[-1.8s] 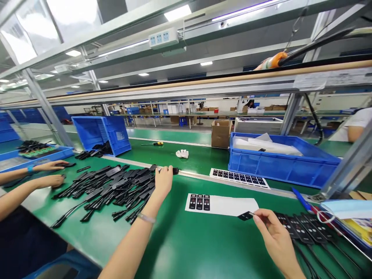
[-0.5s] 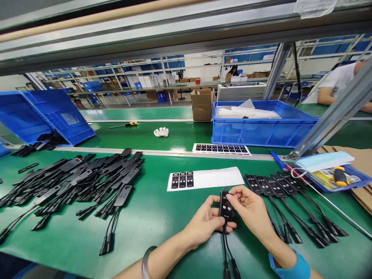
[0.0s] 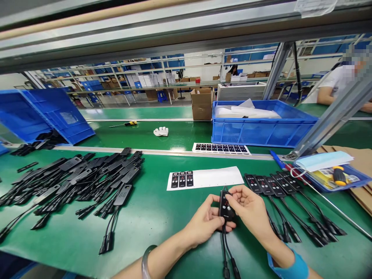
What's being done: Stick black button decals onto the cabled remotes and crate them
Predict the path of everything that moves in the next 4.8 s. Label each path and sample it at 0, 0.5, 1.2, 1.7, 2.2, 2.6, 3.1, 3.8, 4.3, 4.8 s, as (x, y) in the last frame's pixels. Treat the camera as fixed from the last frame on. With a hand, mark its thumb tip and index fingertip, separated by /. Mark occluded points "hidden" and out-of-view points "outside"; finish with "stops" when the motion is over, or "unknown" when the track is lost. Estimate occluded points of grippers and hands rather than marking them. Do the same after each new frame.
black cabled remote: (226, 212) (220, 206) (227, 195) (243, 184) stops
black cabled remote: (123, 195) (123, 195) (123, 195) (123, 195) (113, 206) (178, 188) (218, 203) (224, 213) (225, 214) (218, 204)
black button decal: (227, 207) (220, 202) (226, 192) (243, 182) stops
black button decal: (189, 178) (189, 178) (189, 178) (191, 179) (221, 184) (227, 189) (230, 198) (226, 208) (226, 209) (217, 201)
left hand: (231, 220)/(224, 205) (215, 196)/(218, 201) (219, 200)/(221, 190) (179, 190)/(183, 186) (124, 192)/(126, 189) (181, 192)/(180, 189) (223, 219)/(220, 196) (229, 222)/(227, 203) (230, 223)/(227, 203) (215, 198)/(218, 196)
right hand: (226, 195)/(230, 190) (214, 221)/(217, 185) (226, 200)/(223, 179) (192, 174)/(191, 172) (232, 182)/(231, 181) (238, 186)/(236, 183) (236, 187)/(236, 190) (226, 195)/(228, 198) (226, 195)/(227, 194) (212, 219)/(213, 187)

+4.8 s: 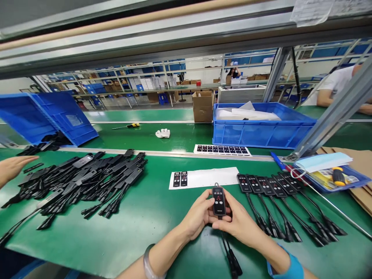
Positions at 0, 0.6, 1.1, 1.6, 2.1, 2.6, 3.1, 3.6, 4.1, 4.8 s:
black cabled remote: (219, 204) (225, 189) (244, 184) stops
black cabled remote: hidden hidden hidden hidden (129, 174) (150, 174) (213, 195) (222, 208) (223, 211) (224, 212)
black button decal: (219, 201) (224, 186) (243, 182) stops
black button decal: (184, 179) (184, 179) (184, 179) (195, 179) (226, 190) (225, 195) (231, 193) (224, 204) (225, 207) (226, 207)
left hand: (217, 198)/(220, 196) (217, 198)/(219, 186) (219, 208)/(213, 183) (179, 182)/(179, 172) (133, 179)/(130, 175) (141, 179)/(151, 169) (220, 204)/(221, 192) (230, 222)/(226, 200) (230, 219)/(228, 202) (230, 223)/(226, 205)
right hand: (214, 218)/(214, 187) (225, 195)/(223, 177) (197, 175)/(193, 172) (202, 171)/(202, 174) (236, 186)/(234, 188) (234, 189)/(233, 192) (241, 187)/(239, 187) (227, 195)/(228, 196) (226, 195)/(227, 196) (227, 195)/(229, 187)

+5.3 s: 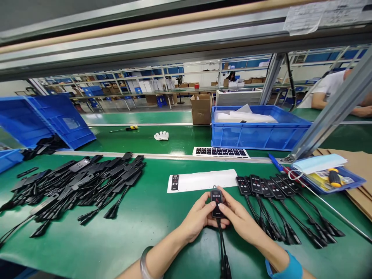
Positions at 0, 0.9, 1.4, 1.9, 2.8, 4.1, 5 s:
black cabled remote: (217, 207) (218, 207) (219, 205) (241, 185) stops
black cabled remote: hidden hidden hidden hidden (130, 170) (224, 213) (220, 208)
black button decal: (217, 202) (218, 203) (218, 202) (240, 183) stops
black button decal: (175, 182) (175, 182) (175, 182) (175, 182) (223, 192) (225, 209) (220, 204)
left hand: (218, 201)/(220, 198) (220, 216)/(224, 197) (215, 215)/(223, 192) (217, 209)/(208, 184) (133, 173)/(131, 168) (229, 221)/(225, 206) (216, 204)/(220, 203)
right hand: (218, 206)/(216, 187) (221, 203)/(215, 189) (214, 215)/(217, 184) (206, 178)/(201, 173) (233, 187)/(233, 188) (226, 197)/(228, 201) (216, 214)/(218, 190)

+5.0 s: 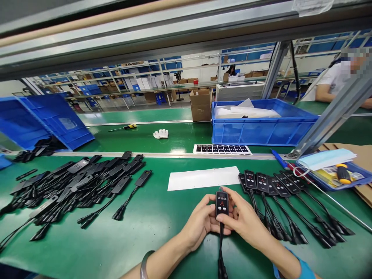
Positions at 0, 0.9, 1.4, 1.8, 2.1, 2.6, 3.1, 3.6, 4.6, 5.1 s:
black cabled remote: (222, 208) (212, 206) (215, 209) (219, 215) (219, 221) (220, 226) (220, 230) (222, 233) hidden hidden
black button decal: (222, 204) (212, 204) (213, 207) (219, 213) hidden hidden hidden hidden hidden hidden
white decal backing strip: (204, 178) (204, 178) (259, 111) (260, 110) (260, 110) hidden hidden hidden hidden hidden
bunch of black cabled remotes: (263, 184) (263, 184) (263, 184) (262, 196) (232, 228) (229, 250) (229, 248) (233, 258) (272, 257) outside
left hand: (218, 204)/(222, 203) (213, 207)/(208, 182) (217, 216)/(210, 197) (220, 224)/(220, 208) (224, 234)/(221, 216) (229, 246)/(227, 222) (230, 259)/(228, 223) (221, 251)/(232, 202) (224, 233)/(233, 200) (229, 248)/(233, 198)
right hand: (219, 215)/(220, 189) (225, 178)/(225, 171) (248, 112)/(241, 122) (237, 184)/(237, 170) (231, 208)/(221, 194) unknown

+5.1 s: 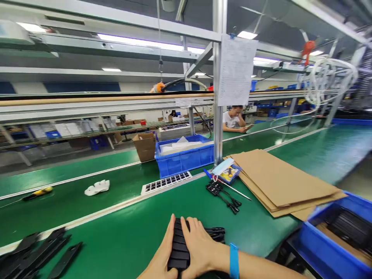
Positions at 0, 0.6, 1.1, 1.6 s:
bunch of black cabled remotes: (182, 246) (365, 224) (340, 220) (332, 202)
left hand: (180, 270)/(175, 220) (215, 205)/(213, 190) unknown
right hand: outside/(181, 219) (356, 243)/(345, 208) (326, 254)/(330, 232) unknown

